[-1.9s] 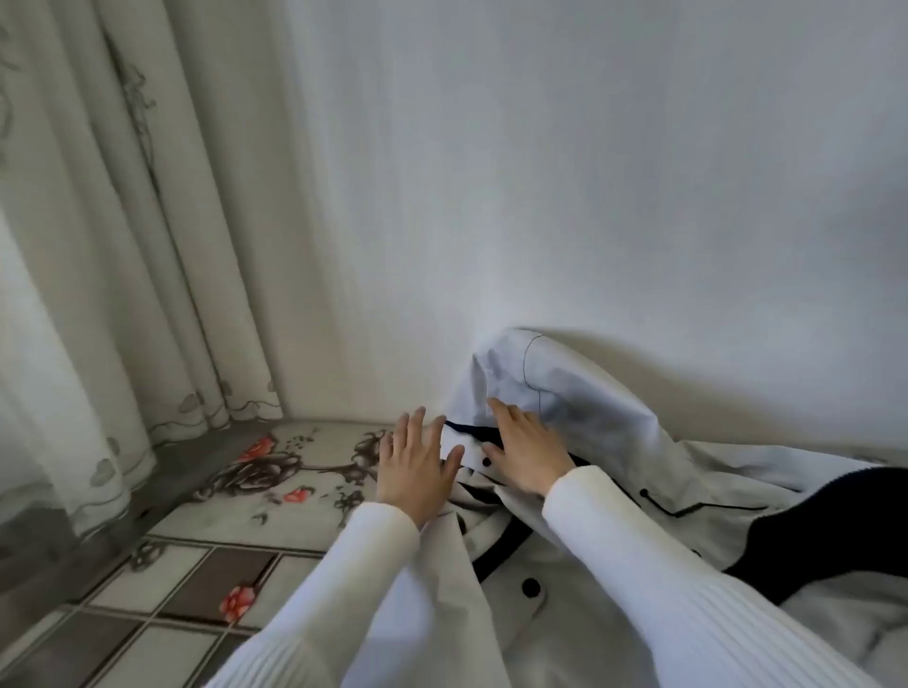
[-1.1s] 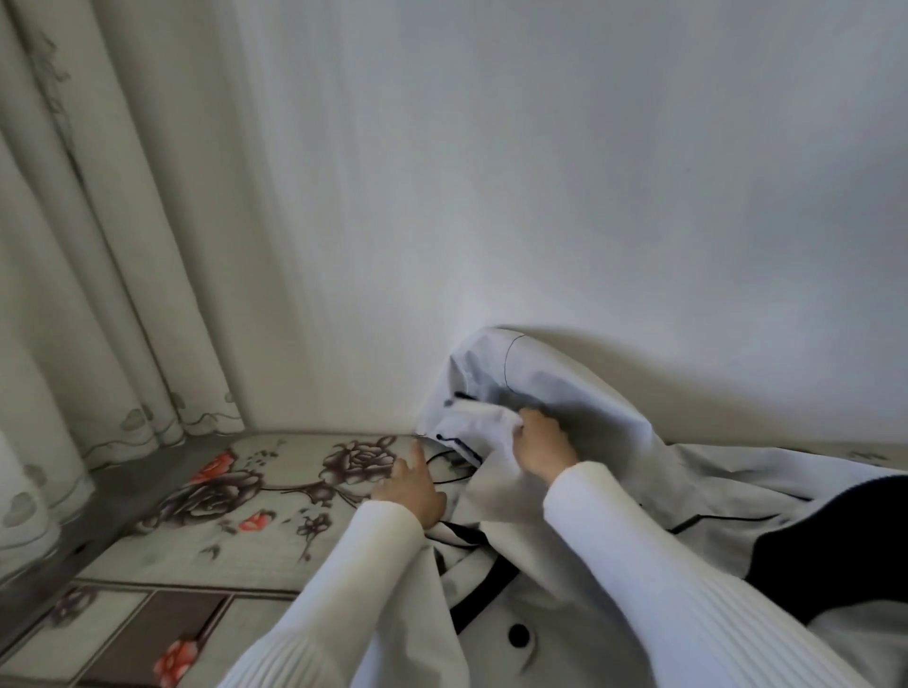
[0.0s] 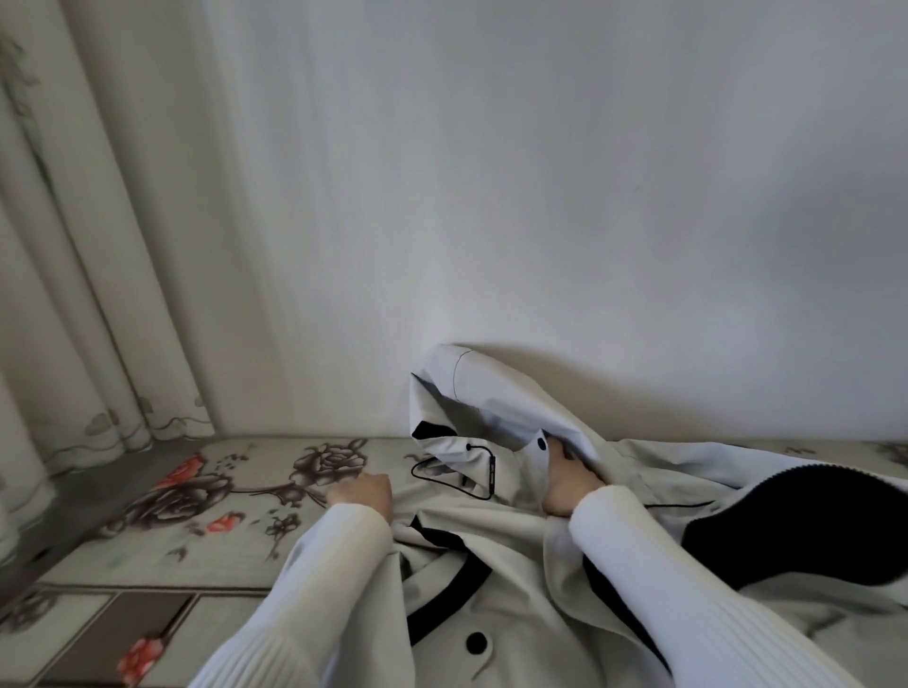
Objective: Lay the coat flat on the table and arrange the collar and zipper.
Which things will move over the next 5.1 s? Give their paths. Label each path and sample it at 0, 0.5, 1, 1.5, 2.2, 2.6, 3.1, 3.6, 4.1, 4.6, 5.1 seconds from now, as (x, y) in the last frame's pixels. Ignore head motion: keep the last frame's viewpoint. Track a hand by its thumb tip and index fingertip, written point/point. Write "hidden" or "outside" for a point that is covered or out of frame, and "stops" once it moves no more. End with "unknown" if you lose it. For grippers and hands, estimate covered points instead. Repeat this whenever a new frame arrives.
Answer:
light grey hooded coat with black trim: (567, 582) (567, 581) (561, 602) (596, 620) (611, 641) (619, 628) (585, 579) (592, 582) (587, 598) (601, 622) (630, 650)
left hand: (370, 486)/(374, 471) (372, 492)/(379, 478) (428, 486)/(422, 477) (472, 495)/(469, 473) (566, 575)/(565, 532) (561, 595)/(581, 571) (563, 484)/(557, 491) (598, 488)/(611, 471) (544, 493)/(542, 469) (631, 495)/(599, 463) (661, 544)/(610, 501)
right hand: (553, 495)/(548, 428) (574, 488)/(572, 453) (490, 483)/(481, 454) (562, 487)/(545, 476) (646, 532)/(640, 503) (644, 386)/(642, 382) (570, 422)/(584, 423) (563, 434)/(560, 435) (608, 504)/(604, 486) (678, 501)/(677, 500) (722, 490)/(718, 495)

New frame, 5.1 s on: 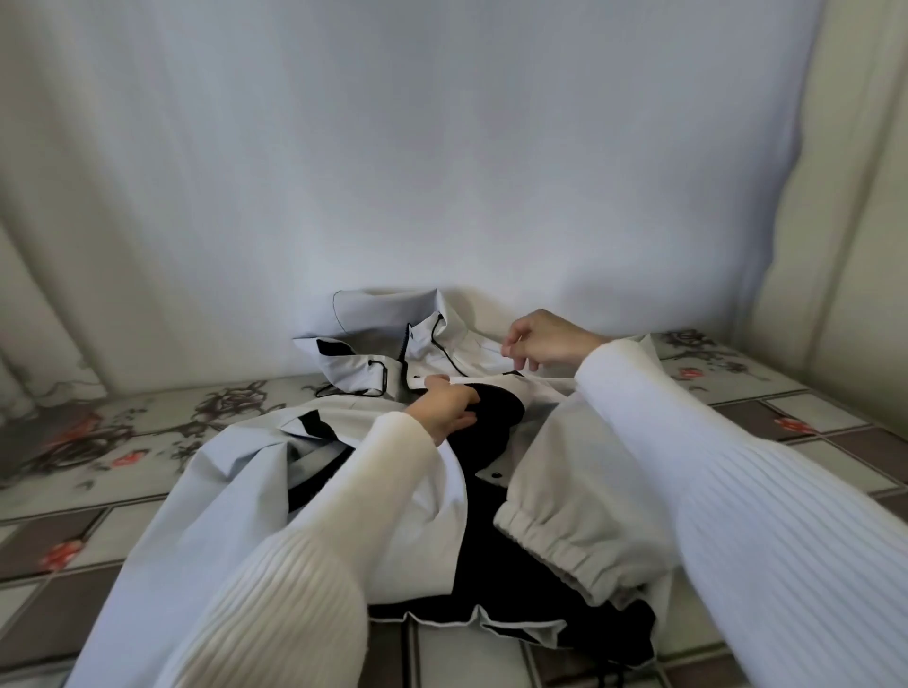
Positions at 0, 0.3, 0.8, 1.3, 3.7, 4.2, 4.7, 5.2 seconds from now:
light grey hooded coat with black trim: (454, 468) (456, 488) (474, 494) (457, 491) (408, 485) stops
left hand: (474, 397)/(448, 381) (486, 464)/(495, 467) (510, 472)/(484, 447) (522, 495)/(523, 509) (401, 485)/(399, 486) (400, 432)/(397, 402) (418, 464)/(420, 413) (436, 447)/(421, 409)
right hand: (506, 352)/(504, 356) (504, 427)/(498, 440) (534, 457)/(533, 454) (539, 467)/(560, 467) (400, 527)/(427, 551) (428, 430)/(425, 418) (426, 481)/(429, 432) (434, 440)/(433, 404)

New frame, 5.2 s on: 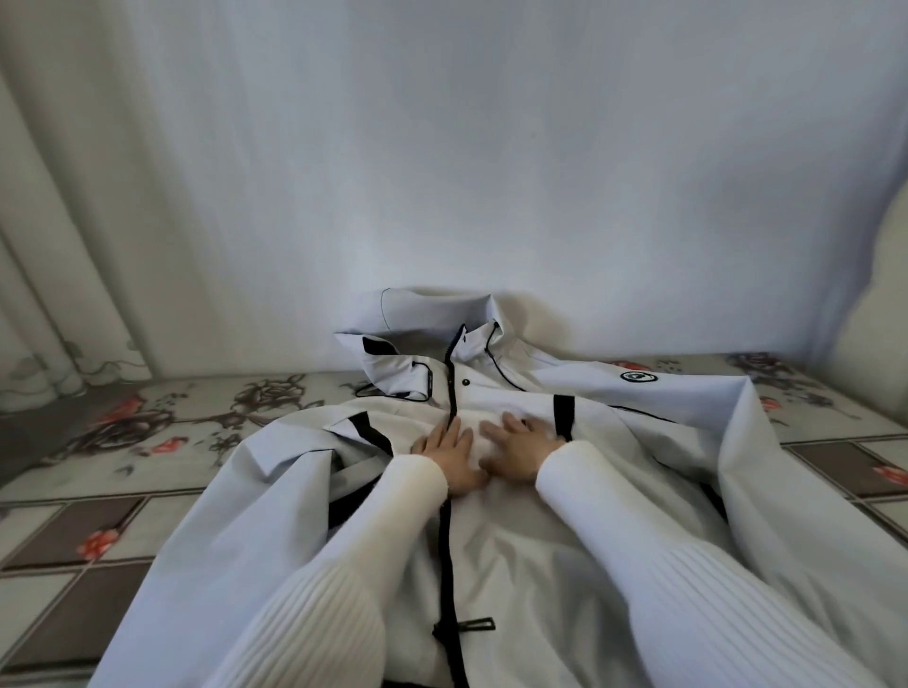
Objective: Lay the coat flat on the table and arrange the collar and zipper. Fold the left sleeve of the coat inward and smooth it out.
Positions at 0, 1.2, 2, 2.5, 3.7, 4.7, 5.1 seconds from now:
light grey hooded coat with black trim: (454, 504) (450, 501) (444, 470) (454, 458) (444, 461) (447, 462) (455, 470)
left hand: (484, 466)/(467, 421) (262, 440)/(260, 409) (120, 424)/(134, 410) (114, 384)/(129, 376) (198, 488)/(199, 481) (216, 463)/(230, 466) (275, 406)/(299, 396)
right hand: (481, 458)/(480, 417) (339, 421)/(334, 405) (235, 437)/(254, 392) (308, 437)/(316, 405) (272, 414)/(271, 422) (288, 457)/(297, 439) (383, 367)/(368, 365)

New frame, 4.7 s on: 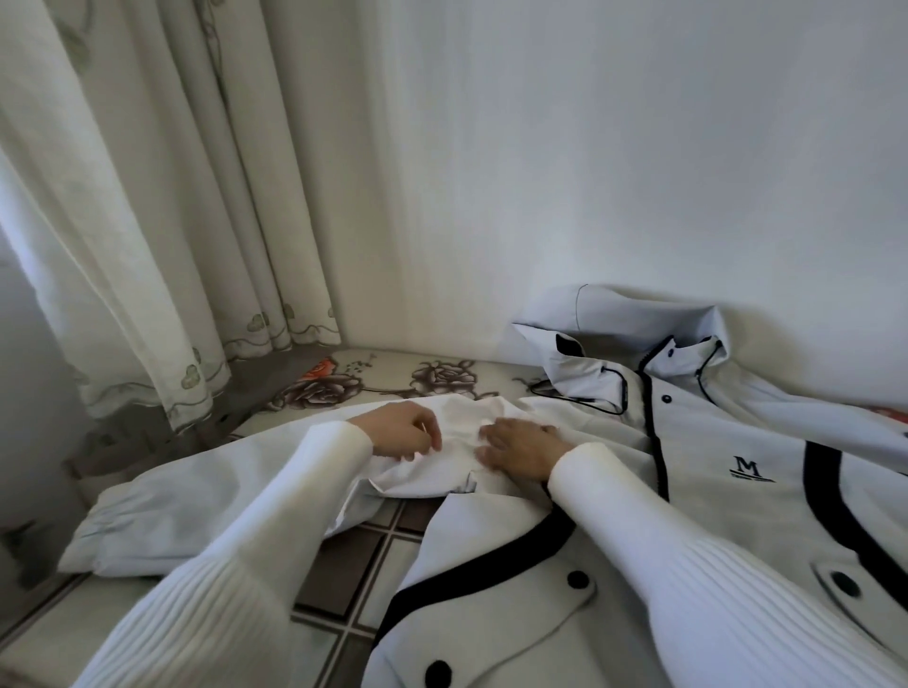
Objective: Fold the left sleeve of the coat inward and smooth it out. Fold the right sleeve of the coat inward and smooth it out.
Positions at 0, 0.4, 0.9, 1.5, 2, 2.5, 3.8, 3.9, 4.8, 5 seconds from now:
light grey hooded coat with black trim: (664, 496) (663, 507) (657, 500) (640, 515) (637, 514) (648, 513) (685, 516) (684, 513) (653, 472) (655, 474)
left hand: (424, 443)/(439, 450) (472, 395)/(490, 387) (494, 406)/(477, 397) (467, 411)/(467, 391) (456, 418)/(454, 394) (518, 384)/(532, 359) (807, 520)/(795, 455) (822, 499)/(800, 447) (842, 468)/(831, 438) (872, 471)/(846, 454)
right hand: (479, 449)/(481, 429) (581, 371)/(560, 365) (553, 388)/(542, 387) (568, 367)/(565, 363) (558, 404)/(552, 380) (632, 370)/(617, 366) outside outside outside outside

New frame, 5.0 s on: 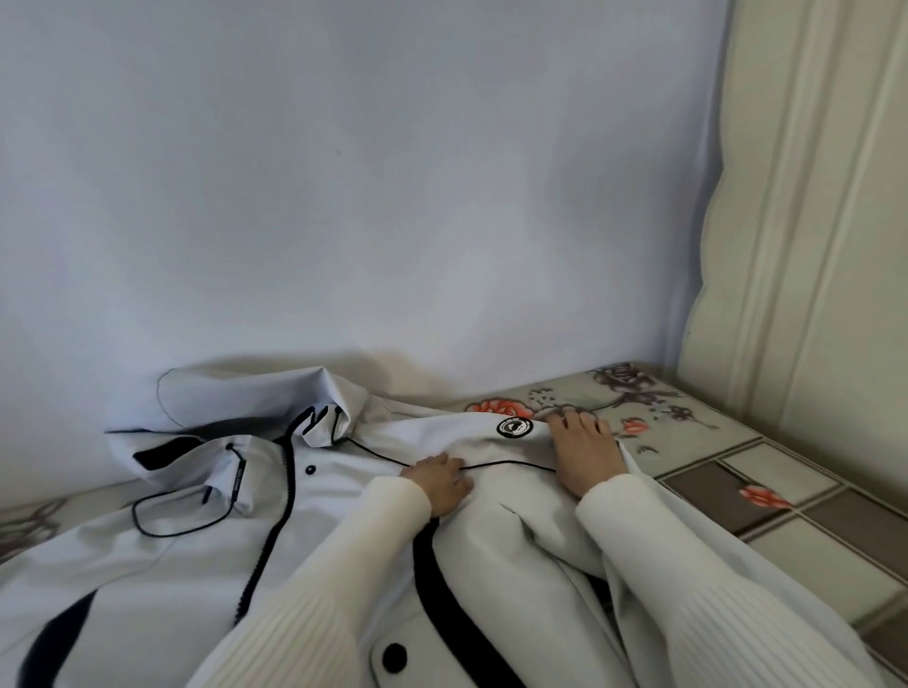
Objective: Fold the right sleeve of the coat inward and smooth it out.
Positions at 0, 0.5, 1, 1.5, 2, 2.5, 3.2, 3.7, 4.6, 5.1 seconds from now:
light grey hooded coat with black trim: (284, 575) (262, 640) outside outside (245, 686) outside outside outside outside outside
left hand: (469, 475)/(462, 459) (552, 523)/(550, 498) (688, 666)/(633, 572) (678, 627)/(694, 592) outside/(733, 645) (412, 578)/(423, 547) outside outside outside outside
right hand: (566, 436)/(548, 407) (613, 456)/(581, 429) (681, 518)/(646, 512) (663, 543)/(682, 561) (671, 578)/(644, 542) (503, 539)/(496, 517) outside unknown

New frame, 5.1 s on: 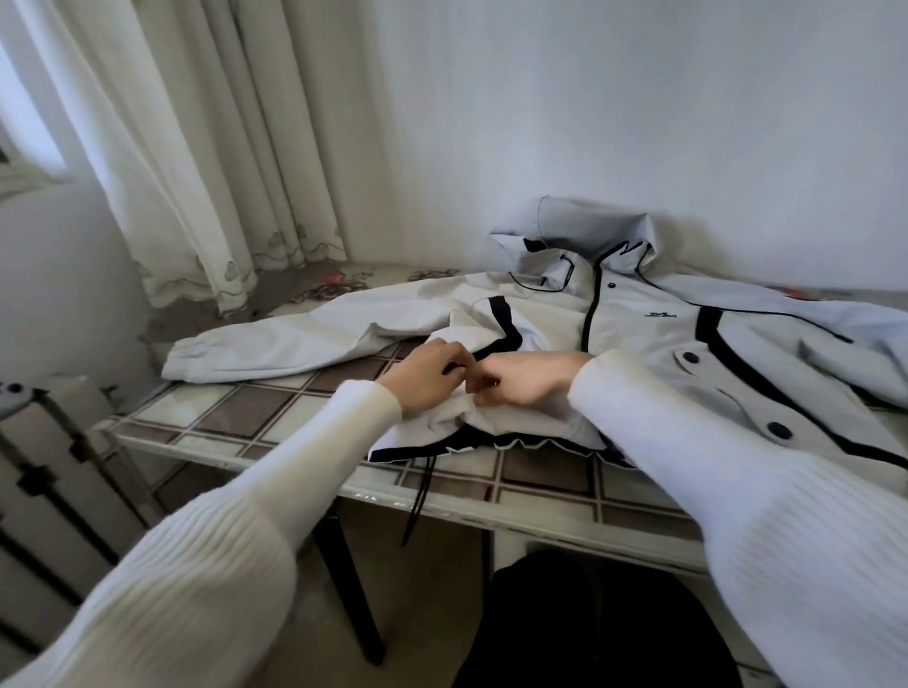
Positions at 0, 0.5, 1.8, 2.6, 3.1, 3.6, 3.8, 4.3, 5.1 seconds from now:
light grey hooded coat with black trim: (589, 348) (588, 349) (586, 351) (590, 351) (589, 350) (590, 355) (594, 353) (606, 338) (616, 351)
left hand: (460, 369)/(470, 363) (449, 425)/(469, 373) (441, 398)/(465, 390) (418, 450)/(463, 395) (399, 416)/(465, 404) (420, 483)/(450, 446) (489, 409)/(481, 431) (705, 406)/(702, 386) (787, 493)/(809, 449)
right hand: (470, 397)/(467, 399) (477, 383)/(485, 397) (473, 395)/(466, 381) (501, 413)/(462, 392) (495, 412)/(457, 393) (472, 476)/(446, 439) (470, 454)/(475, 437) (690, 390)/(714, 403) (846, 506)/(804, 460)

